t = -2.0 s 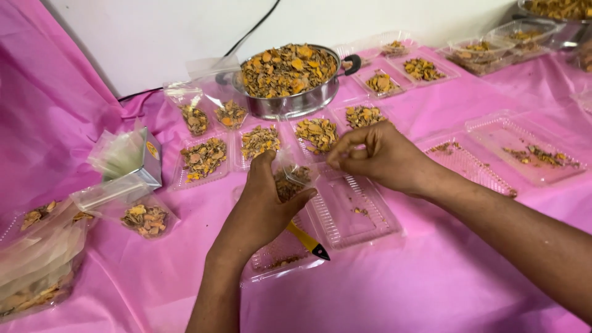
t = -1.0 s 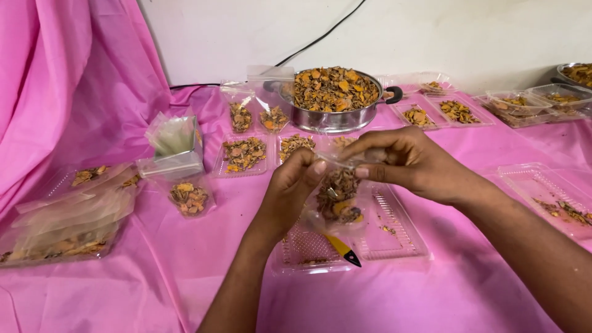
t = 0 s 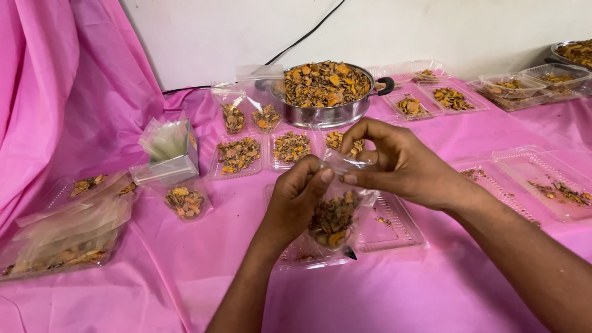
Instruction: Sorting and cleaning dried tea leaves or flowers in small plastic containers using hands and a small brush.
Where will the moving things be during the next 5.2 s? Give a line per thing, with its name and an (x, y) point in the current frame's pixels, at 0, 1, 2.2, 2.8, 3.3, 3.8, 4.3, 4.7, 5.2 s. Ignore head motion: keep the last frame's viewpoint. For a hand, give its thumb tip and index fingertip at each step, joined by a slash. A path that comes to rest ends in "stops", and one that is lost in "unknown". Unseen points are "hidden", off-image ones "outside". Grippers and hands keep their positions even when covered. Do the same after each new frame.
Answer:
clear zip bag of dried pieces: (337, 208) (329, 214) (389, 258) (422, 259) (427, 265) (440, 267) (466, 109) (355, 227) (223, 232)
left hand: (326, 169)/(327, 186) (322, 172)/(312, 191) (371, 231)/(364, 238) (391, 228)/(400, 229) (396, 228)/(392, 247) (432, 309)/(438, 286) (426, 273)/(411, 256) (373, 281)/(366, 257) (240, 255)/(221, 226)
right hand: (344, 183)/(338, 155) (459, 180)/(482, 201) (387, 224)/(385, 230) (411, 222)/(430, 243) (430, 220)/(427, 245) (457, 226)/(474, 248) (472, 89)/(465, 104) (363, 193)/(359, 210) (375, 175)/(359, 174)

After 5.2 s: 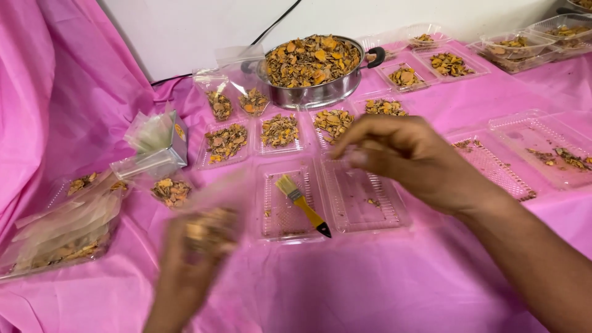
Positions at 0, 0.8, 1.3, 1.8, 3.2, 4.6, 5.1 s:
clear zip bag of dried pieces: (209, 225) (164, 213) (168, 198) stops
small yellow-handled brush: (302, 204) (302, 204) (302, 204) (302, 204) (364, 170) outside outside
empty clear clamshell container: (327, 196) (327, 196) (327, 196) (327, 196) (326, 200) (538, 157) (526, 161)
left hand: (230, 245)/(211, 218) (169, 241)/(171, 233) (193, 237)/(178, 228) (269, 206)/(254, 205) (269, 216)/(261, 219) (485, 162)/(452, 156) (468, 174)/(432, 166)
right hand: (352, 160)/(336, 160) (511, 233)/(496, 230) (460, 244)/(451, 239) (403, 212)/(392, 208) (368, 193)/(375, 191) outside (591, 140)/outside

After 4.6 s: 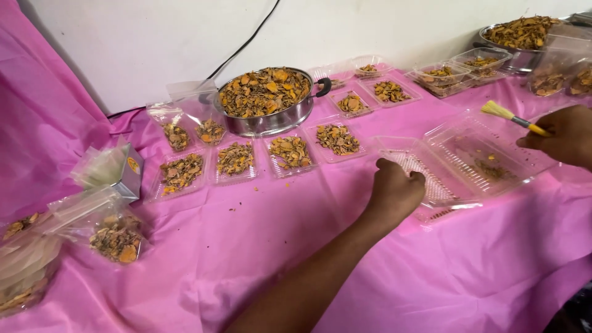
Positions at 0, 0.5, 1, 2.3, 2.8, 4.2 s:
small yellow-handled brush: (518, 120) (506, 137) (424, 271) (443, 203) (396, 180) (309, 210)
empty clear clamshell container: (453, 168) (447, 173) (441, 159) stops
clear clamshell container of dried pieces: (314, 146) (314, 146) (316, 144) (324, 210) (300, 211) (296, 214)
left hand: (416, 175)/(393, 171) (407, 186)/(379, 181) (284, 180)/(298, 177) (296, 264)/(290, 269) (297, 267)/(293, 249) (243, 202)/(246, 198)
right hand: (514, 141)/(530, 141) (506, 150)/(517, 145) (409, 283)/(403, 281) (427, 220)/(421, 211) (404, 209)/(401, 188) (309, 210)/(300, 207)

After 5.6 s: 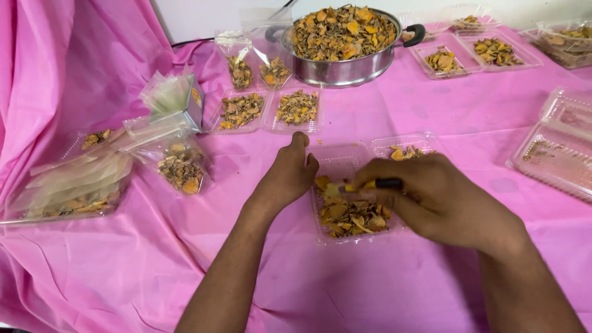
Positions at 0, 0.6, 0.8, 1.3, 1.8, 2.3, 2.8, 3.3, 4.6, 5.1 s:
small yellow-handled brush: (361, 186) (355, 191) (363, 160) (381, 159) (377, 175) (376, 195) (349, 174) (339, 182) (408, 153) (398, 182)
clear clamshell container of dried pieces: (377, 188) (378, 186) (380, 187) (387, 188) (378, 189) (383, 191) (386, 192) stops
small dried orange slice: hidden hidden hidden hidden hidden hidden hidden hidden (355, 153) (338, 148)
left hand: (308, 158)/(310, 156) (307, 158)/(307, 159) (307, 157)/(308, 160) (309, 157)/(310, 159) (309, 159)/(309, 160) (311, 158)/(312, 159) (311, 159)/(312, 161) (313, 164)/(310, 164) (338, 162)/(331, 169) (333, 150)/(326, 162)
right hand: (368, 190)/(352, 185) (372, 192)/(352, 191) (378, 166)/(361, 164) (388, 162)/(377, 164) (386, 182)/(372, 177) (390, 201)/(372, 198) (358, 217)/(346, 219) (346, 227)/(333, 228) (420, 164)/(405, 144) (400, 194)/(395, 185)

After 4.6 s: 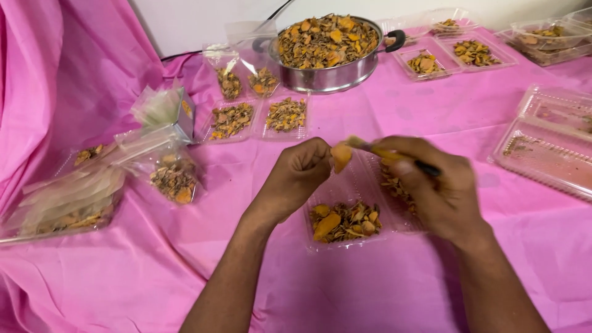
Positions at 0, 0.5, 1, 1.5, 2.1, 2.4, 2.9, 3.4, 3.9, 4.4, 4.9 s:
small yellow-handled brush: (388, 154) (380, 183) (377, 195) (385, 165) (374, 182) (371, 194) (370, 195) (390, 175) (384, 153) (394, 157) (371, 178)
small dried orange slice: (340, 157) (325, 154) (328, 150) (325, 149) (325, 146) (324, 148) (325, 150) (321, 152) (350, 177) (363, 170) (344, 179)
left hand: (325, 167)/(318, 173) (320, 155)/(314, 168) (317, 161)/(312, 171) (316, 157)/(310, 170) (318, 158)/(313, 171) (314, 159)/(311, 171) (317, 158)/(312, 171) (312, 159)/(310, 170) (344, 182)/(355, 173) (342, 178)/(345, 177) (335, 191)/(327, 194)
right hand: (400, 165)/(385, 147) (381, 194)/(376, 185) (382, 196)/(375, 195) (386, 185)/(384, 175) (378, 197)/(371, 194) (376, 199)/(369, 199) (380, 197)/(371, 204) (397, 185)/(392, 183) (364, 175)/(359, 163) (366, 186)/(365, 180) (370, 208)/(356, 191)

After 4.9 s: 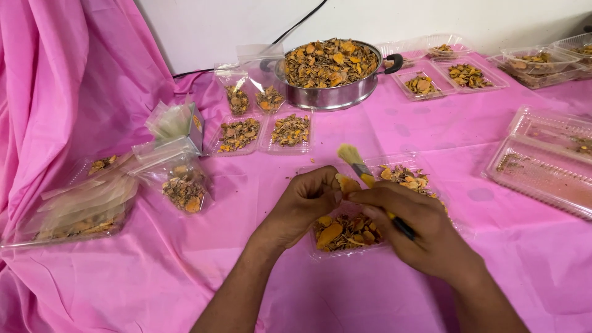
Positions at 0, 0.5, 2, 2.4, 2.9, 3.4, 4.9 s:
small yellow-handled brush: (372, 184) (438, 238) (379, 175) (331, 185) (340, 182) (359, 171) (388, 189)
small dried orange slice: (347, 186) (346, 194) (313, 183) (318, 182) (324, 180) hidden hidden
long dried orange slice: (329, 235) (329, 235) (329, 235) (330, 230) (334, 226) (351, 213) (334, 178)
left hand: (338, 197)/(331, 200) (333, 213)/(328, 207) (315, 181)/(311, 185) (306, 179)/(309, 183) (313, 176)/(317, 180) (342, 201)/(341, 212) (323, 186)/(320, 190)
right hand: (371, 212)/(358, 196) (473, 249)/(432, 231) (382, 198)/(363, 188) (334, 233)/(323, 233) (338, 235)/(331, 224) (354, 218)/(347, 204) (401, 211)/(404, 173)

